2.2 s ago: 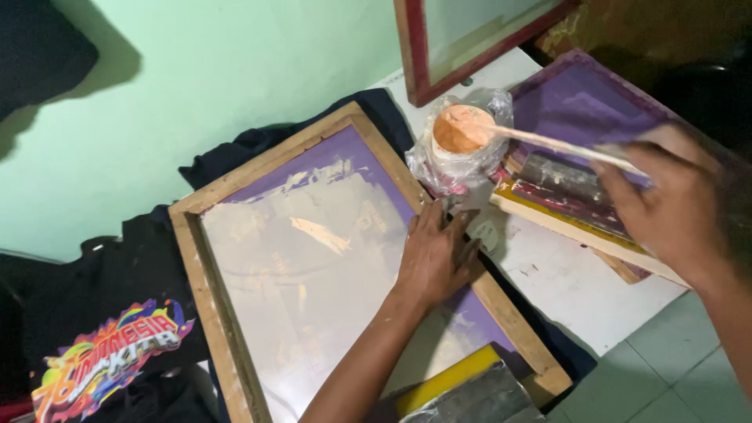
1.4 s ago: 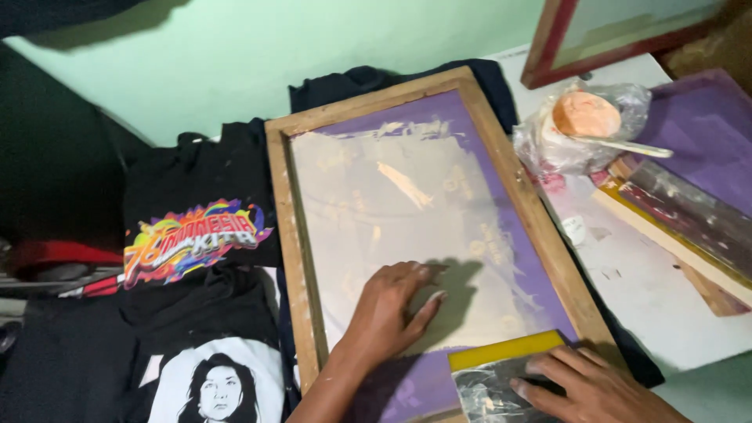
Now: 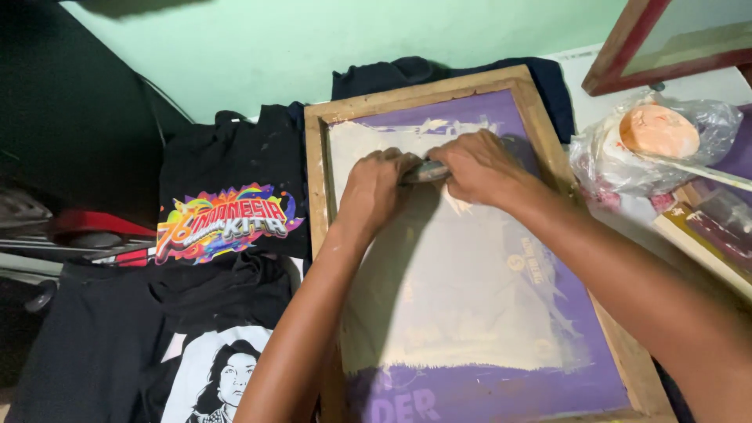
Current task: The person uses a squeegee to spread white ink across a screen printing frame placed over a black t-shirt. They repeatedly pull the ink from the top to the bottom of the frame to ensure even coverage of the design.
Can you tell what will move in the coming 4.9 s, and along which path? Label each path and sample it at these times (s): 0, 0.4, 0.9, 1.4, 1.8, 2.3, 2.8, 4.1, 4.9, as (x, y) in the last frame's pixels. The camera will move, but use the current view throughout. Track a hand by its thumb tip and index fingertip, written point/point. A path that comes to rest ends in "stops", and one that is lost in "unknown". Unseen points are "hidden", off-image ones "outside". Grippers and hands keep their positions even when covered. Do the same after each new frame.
metal squeegee with yellow blade: (425, 173) (443, 230) (445, 262) (375, 163) (393, 238) (397, 257) (360, 138) (436, 130) (470, 247)
left hand: (410, 187)/(416, 167) (420, 238)/(428, 225) (420, 279)/(419, 263) (359, 172)/(371, 157) (376, 247)/(382, 237) (369, 277)/(371, 270) (340, 144)/(353, 128) (414, 138)/(419, 129) (450, 251)/(454, 242)
right hand: (451, 181)/(439, 168) (468, 238)/(457, 224) (476, 285)/(469, 266) (404, 172)/(398, 159) (419, 243)/(411, 231) (430, 274)/(421, 253) (384, 150)/(383, 139) (461, 144)/(445, 128) (490, 262)/(485, 246)

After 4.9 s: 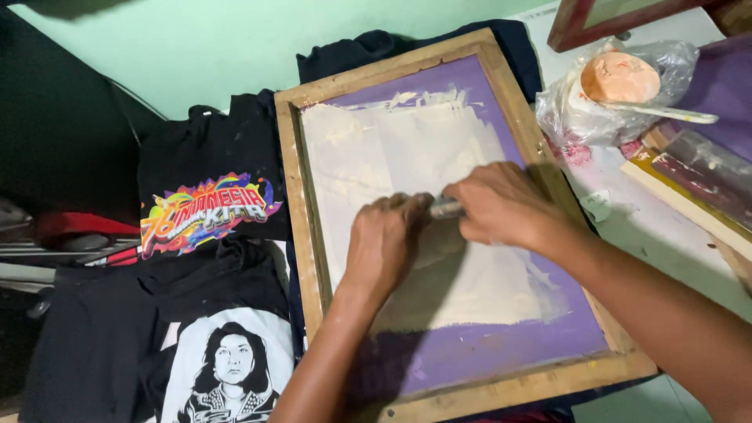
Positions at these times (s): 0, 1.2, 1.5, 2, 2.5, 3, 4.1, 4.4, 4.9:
metal squeegee with yellow blade: (442, 209) (443, 110) (461, 166) (504, 280) (414, 90) (420, 174) (353, 120) (363, 171) (393, 296)
left hand: (423, 215)/(428, 207) (428, 116)/(432, 104) (442, 171)/(446, 165) (482, 288)/(487, 268) (396, 97)/(398, 85) (402, 182)/(403, 173) (339, 127)/(343, 114) (347, 182)/(354, 169) (362, 317)/(375, 289)
right hand: (465, 224)/(460, 210) (468, 130)/(459, 113) (487, 183)/(473, 168) (533, 288)/(511, 276) (430, 104)/(427, 88) (441, 187)/(440, 174) (378, 131)/(378, 120) (385, 178)/(388, 171) (429, 292)/(411, 282)

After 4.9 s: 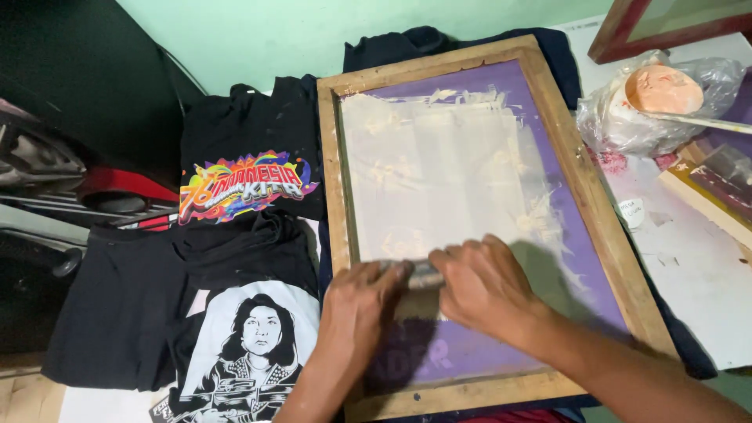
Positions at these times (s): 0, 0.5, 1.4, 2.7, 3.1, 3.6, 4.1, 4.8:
metal squeegee with yellow blade: (422, 277) (385, 134) (381, 199) (424, 113) (447, 202) (468, 263) (382, 117) (418, 259)
left hand: (392, 294)/(407, 267) (364, 142)/(365, 133) (361, 205)/(370, 197) (411, 117)/(416, 108) (427, 203)/(435, 197) (437, 272)/(456, 247) (370, 122)/(377, 110) (398, 266)/(404, 263)
right hand: (457, 276)/(438, 267) (408, 150)/(402, 132) (406, 208)/(406, 201) (447, 126)/(444, 117) (463, 211)/(466, 208) (498, 273)/(472, 255) (409, 128)/(408, 118) (447, 269)/(437, 257)

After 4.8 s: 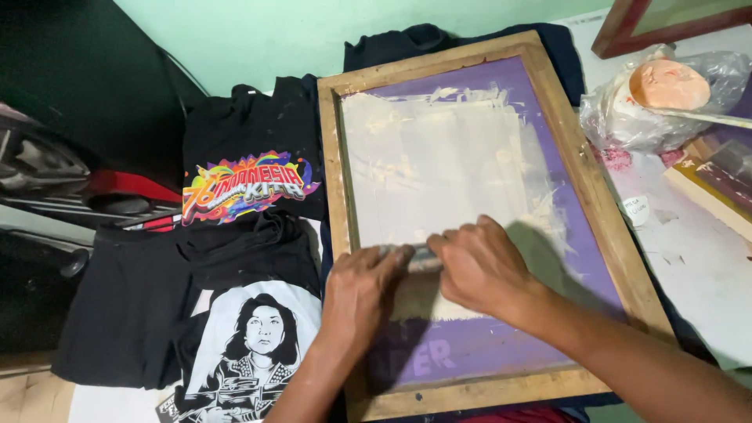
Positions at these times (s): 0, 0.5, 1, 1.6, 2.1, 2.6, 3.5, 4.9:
metal squeegee with yellow blade: (421, 258) (399, 176) (362, 115) (382, 215) (414, 291) (480, 100) (509, 158) (437, 99)
left hand: (400, 265)/(406, 262) (378, 187)/(377, 188) (348, 126)/(352, 106) (355, 220)/(373, 211) (395, 310)/(402, 282) (461, 103)/(464, 95) (486, 163)/(489, 155) (418, 104)/(426, 91)
right hand: (449, 268)/(439, 256) (427, 192)/(419, 168) (388, 126)/(386, 114) (412, 224)/(408, 214) (454, 296)/(443, 286) (503, 124)/(498, 109) (527, 172)/(528, 164) (460, 113)/(455, 104)

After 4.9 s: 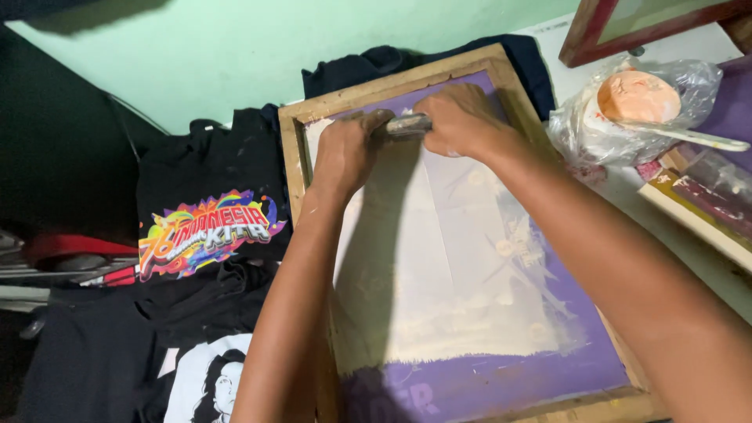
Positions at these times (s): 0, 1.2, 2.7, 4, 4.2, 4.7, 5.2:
metal squeegee with yellow blade: (405, 125) (452, 312) (397, 286) (345, 204) (356, 247) (391, 316) (396, 137)
left hand: (385, 132)/(393, 117) (412, 336)/(435, 304) (373, 298)/(380, 293) (332, 218)/(333, 206) (330, 259)/(341, 249) (364, 341)/(375, 314) (378, 149)/(382, 134)
right hand: (430, 138)/(425, 128) (484, 322)/(470, 309) (431, 297)/(421, 279) (375, 212)/(371, 199) (389, 254)/(381, 239) (434, 318)/(405, 307) (417, 153)/(408, 133)

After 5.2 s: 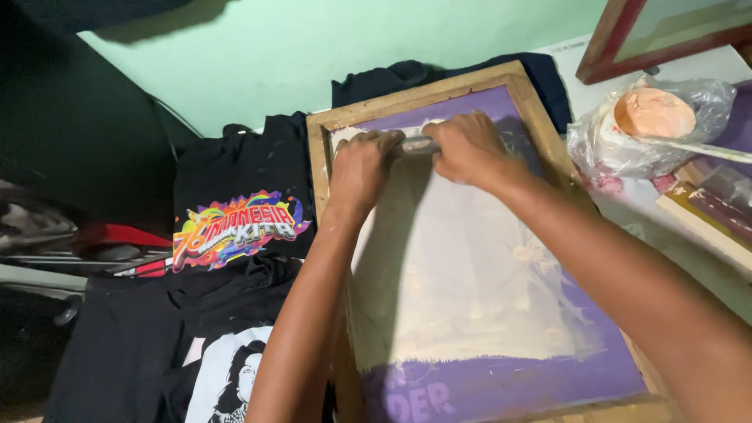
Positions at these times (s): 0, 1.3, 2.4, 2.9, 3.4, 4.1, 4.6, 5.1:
metal squeegee with yellow blade: (416, 143) (415, 175) (462, 152) (468, 192) (454, 126) (480, 214) (527, 340) (485, 144)
left hand: (400, 153)/(404, 140) (386, 189)/(399, 177) (430, 168)/(442, 158) (440, 227)/(453, 208) (426, 143)/(433, 133) (446, 233)/(465, 211) (485, 366)/(508, 327) (458, 154)/(467, 145)
right hand: (435, 159)/(427, 140) (439, 186)/(431, 176) (484, 166)/(473, 145) (497, 207)/(475, 187) (482, 138)/(471, 124) (514, 227)/(498, 217) (569, 358)/(545, 334) (513, 159)/(499, 137)

